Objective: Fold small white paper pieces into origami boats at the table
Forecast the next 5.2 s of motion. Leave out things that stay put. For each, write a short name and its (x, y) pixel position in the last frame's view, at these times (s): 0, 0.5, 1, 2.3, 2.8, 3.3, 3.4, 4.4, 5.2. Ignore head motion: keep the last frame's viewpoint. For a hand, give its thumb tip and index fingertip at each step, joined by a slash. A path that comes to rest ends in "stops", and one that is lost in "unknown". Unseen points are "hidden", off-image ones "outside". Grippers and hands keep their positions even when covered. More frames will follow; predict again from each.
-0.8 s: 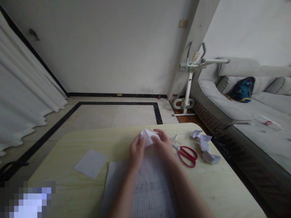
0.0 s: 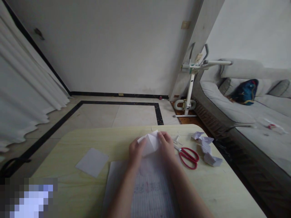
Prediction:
right hand: (159, 133)/(159, 137) (152, 138)/(154, 139) (151, 140)/(152, 140) (154, 139)/(153, 138) (153, 140)/(152, 139) (154, 139)/(153, 138) (154, 139)/(153, 139) (152, 138)/(151, 137) (150, 139)/(150, 140)

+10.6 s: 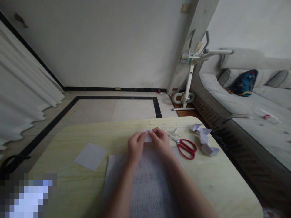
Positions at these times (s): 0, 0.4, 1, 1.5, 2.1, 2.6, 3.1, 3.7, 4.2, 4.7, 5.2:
left hand: (145, 133)/(147, 137) (147, 134)/(146, 143) (148, 135)/(146, 144) (146, 133)/(148, 134) (145, 132)/(146, 132) (144, 132)/(146, 132) (145, 133)/(147, 133) (145, 133)/(146, 136) (147, 134)/(148, 135) stops

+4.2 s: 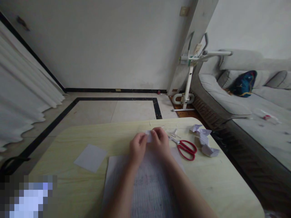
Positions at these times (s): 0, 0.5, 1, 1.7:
small folded white paper: (149, 136) (148, 137) (148, 136) (162, 141)
left hand: (147, 135)/(148, 136) (147, 135)/(147, 135) (148, 135)/(148, 135) (160, 144)/(164, 142)
right hand: (153, 131)/(152, 134) (152, 132)/(151, 134) (152, 132)/(151, 134) (171, 125)/(157, 125)

